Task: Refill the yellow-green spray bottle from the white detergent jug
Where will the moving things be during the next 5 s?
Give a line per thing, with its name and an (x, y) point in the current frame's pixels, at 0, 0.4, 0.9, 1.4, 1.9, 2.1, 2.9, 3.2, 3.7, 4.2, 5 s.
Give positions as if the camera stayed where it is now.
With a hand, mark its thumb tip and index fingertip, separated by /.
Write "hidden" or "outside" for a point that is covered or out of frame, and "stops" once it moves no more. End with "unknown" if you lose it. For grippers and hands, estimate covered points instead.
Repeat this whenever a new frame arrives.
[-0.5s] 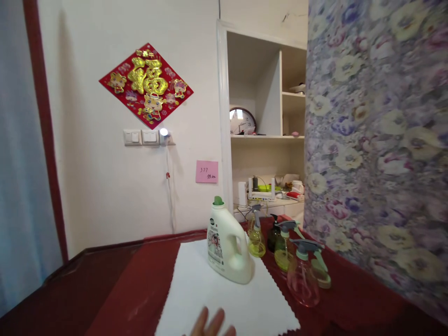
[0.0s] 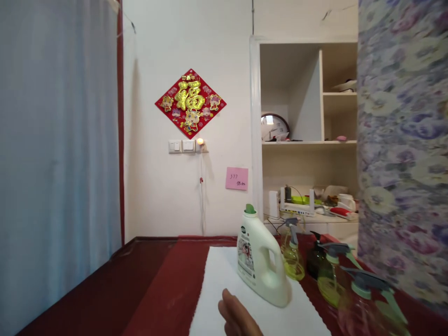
white detergent jug with green spout: (260, 260) (260, 260) (260, 260) (260, 260) (258, 256) (259, 255) (259, 250) (260, 250) (258, 249) (260, 245) (260, 241)

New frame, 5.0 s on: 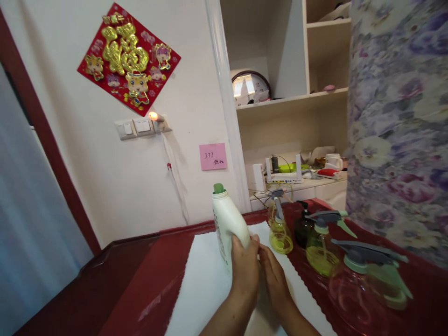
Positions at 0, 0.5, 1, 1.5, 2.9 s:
white detergent jug with green spout: (232, 233) (213, 221) (213, 223) (215, 225) (211, 228)
left hand: (254, 235)/(249, 239) (218, 220)/(221, 231) (213, 222)/(205, 234) (211, 224)/(202, 236) (242, 225)/(236, 224)
right hand: (261, 250)/(252, 246) (256, 250)/(248, 252) (250, 252)/(245, 259) (248, 253)/(244, 263) (253, 256)/(249, 248)

